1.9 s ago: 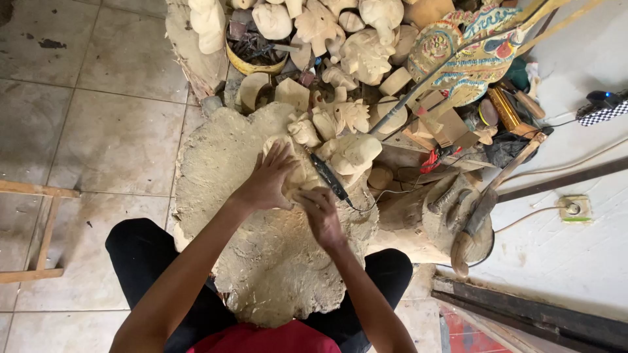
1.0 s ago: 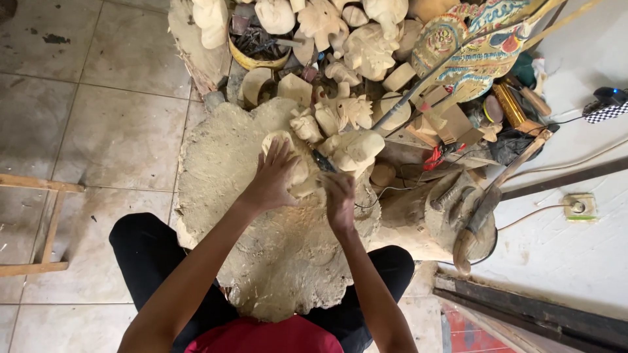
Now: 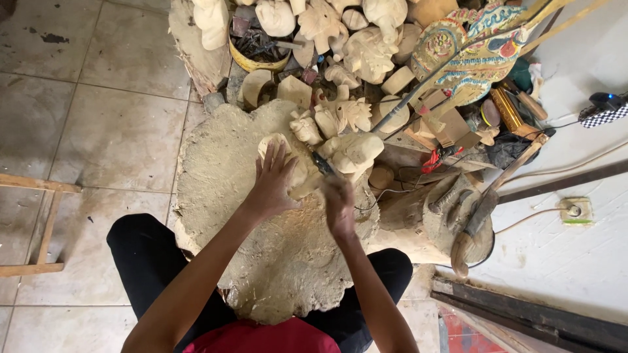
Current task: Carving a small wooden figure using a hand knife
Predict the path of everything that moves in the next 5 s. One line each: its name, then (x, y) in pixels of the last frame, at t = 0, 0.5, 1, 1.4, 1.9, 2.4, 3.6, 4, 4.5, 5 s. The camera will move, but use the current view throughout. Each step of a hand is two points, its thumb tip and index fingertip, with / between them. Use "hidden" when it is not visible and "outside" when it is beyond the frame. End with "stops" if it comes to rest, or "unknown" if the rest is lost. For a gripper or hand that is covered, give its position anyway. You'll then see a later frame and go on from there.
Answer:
folded piece of sandpaper: (329, 183) (331, 183) (333, 178) (313, 188) (310, 188) (300, 192) (315, 183) (301, 192) (317, 188) (316, 189)
right hand: (322, 185)/(317, 183) (321, 185)/(318, 185) (323, 178)/(320, 179) (309, 186)/(306, 188) (310, 190)/(309, 193) (302, 194)/(296, 192) (342, 192)/(306, 189) (297, 197)/(291, 193) (313, 194)/(309, 193) (310, 192)/(307, 192)

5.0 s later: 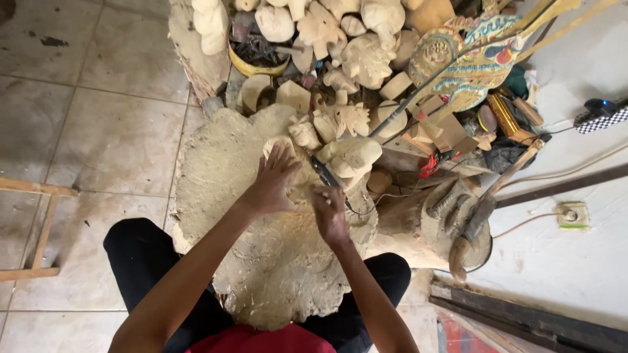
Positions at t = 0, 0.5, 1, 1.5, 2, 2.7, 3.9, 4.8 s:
small pale wooden figure with square base: (291, 170) (291, 170) (291, 171) (286, 173) (288, 175) (282, 180) stops
folded piece of sandpaper: (315, 193) (329, 185) (328, 183) (319, 188) (326, 185) (318, 177) (313, 188) (312, 186)
left hand: (297, 208)/(300, 164) (295, 208)/(299, 163) (293, 217)/(299, 160) (277, 219)/(292, 168) (283, 208)/(296, 155) (296, 201)/(300, 156) (298, 198)/(296, 153) (298, 195)/(295, 152)
right hand: (309, 196)/(306, 196) (322, 183)/(323, 182) (330, 183)/(326, 178) (320, 185)/(316, 180) (325, 186)/(320, 180) (309, 178)/(308, 170) (310, 189)/(309, 184) (316, 190)/(310, 187)

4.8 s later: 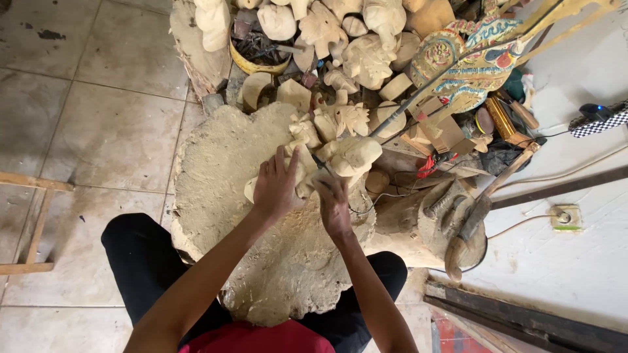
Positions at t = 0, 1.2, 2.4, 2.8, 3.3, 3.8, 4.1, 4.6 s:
folded piece of sandpaper: (318, 178) (312, 200) stops
black corded rotary carving tool: (322, 166) (326, 181) (325, 178) (328, 181) (326, 188) (321, 186) stops
left hand: (298, 192)/(295, 148) (288, 190)/(291, 146) (286, 179)/(287, 141) (303, 189)/(288, 138) (298, 179)/(282, 134) (301, 184)/(285, 134) stops
right hand: (316, 186)/(310, 183) (331, 206)/(335, 178) (321, 197)/(330, 174) (322, 195)/(332, 175) (321, 194)/(325, 175) stops

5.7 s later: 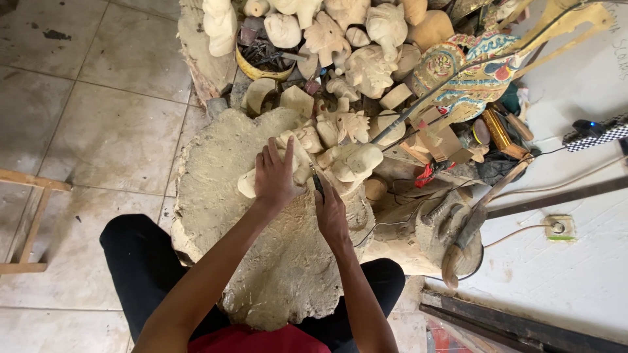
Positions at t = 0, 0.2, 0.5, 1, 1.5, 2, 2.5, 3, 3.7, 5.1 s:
left hand: (303, 191)/(289, 138) (303, 192)/(288, 139) (302, 189)/(289, 137) (302, 185)/(286, 137) stops

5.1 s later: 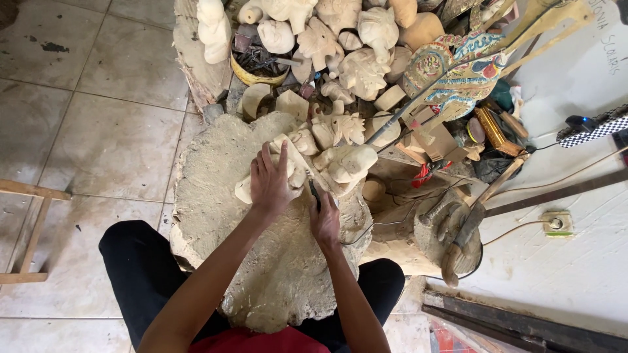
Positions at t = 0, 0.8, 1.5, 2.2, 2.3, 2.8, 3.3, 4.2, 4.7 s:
folded piece of sandpaper: (311, 191) (311, 191) (311, 191) (311, 191) (311, 191) (311, 191) (325, 214) (296, 180) (286, 155)
black corded rotary carving tool: (315, 191) (335, 181) (327, 190) (326, 186) (325, 184) (325, 189) (333, 200) stops
left hand: (296, 185)/(281, 144) (297, 185)/(280, 141) (298, 184)/(279, 142) (294, 187)/(279, 143) (295, 188)/(279, 144) (297, 189)/(281, 145) (297, 188)/(281, 144) (296, 192)/(283, 147) (297, 199)/(285, 148)
right hand: (311, 196)/(312, 185) (327, 192)/(336, 175) (326, 200)/(328, 179) (331, 206)/(329, 177) (332, 208)/(330, 178) (331, 205)/(328, 184) (317, 222)/(326, 211) (300, 182)/(303, 175) (298, 160)/(293, 155)

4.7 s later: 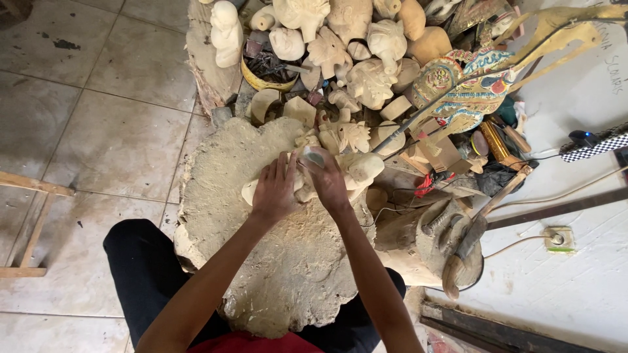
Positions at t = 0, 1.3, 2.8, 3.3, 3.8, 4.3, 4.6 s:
small pale wooden figure with square base: (281, 180) (282, 179) (286, 178) (288, 178) stops
folded piece of sandpaper: (313, 158) (321, 188) (330, 178) (308, 178) (322, 179) (313, 195) (326, 192)
left hand: (303, 202)/(293, 151) (298, 188)/(295, 148) (305, 202)/(298, 147) (287, 187)/(283, 164) (287, 194)/(280, 164) (298, 192)/(284, 162) (293, 195)/(281, 163)
right hand: (306, 164)/(301, 159) (316, 190)/(310, 185) (330, 184)/(327, 185) (301, 183)/(297, 177) (319, 179)/(312, 174) (310, 201)/(305, 196) (320, 205)/(311, 189)

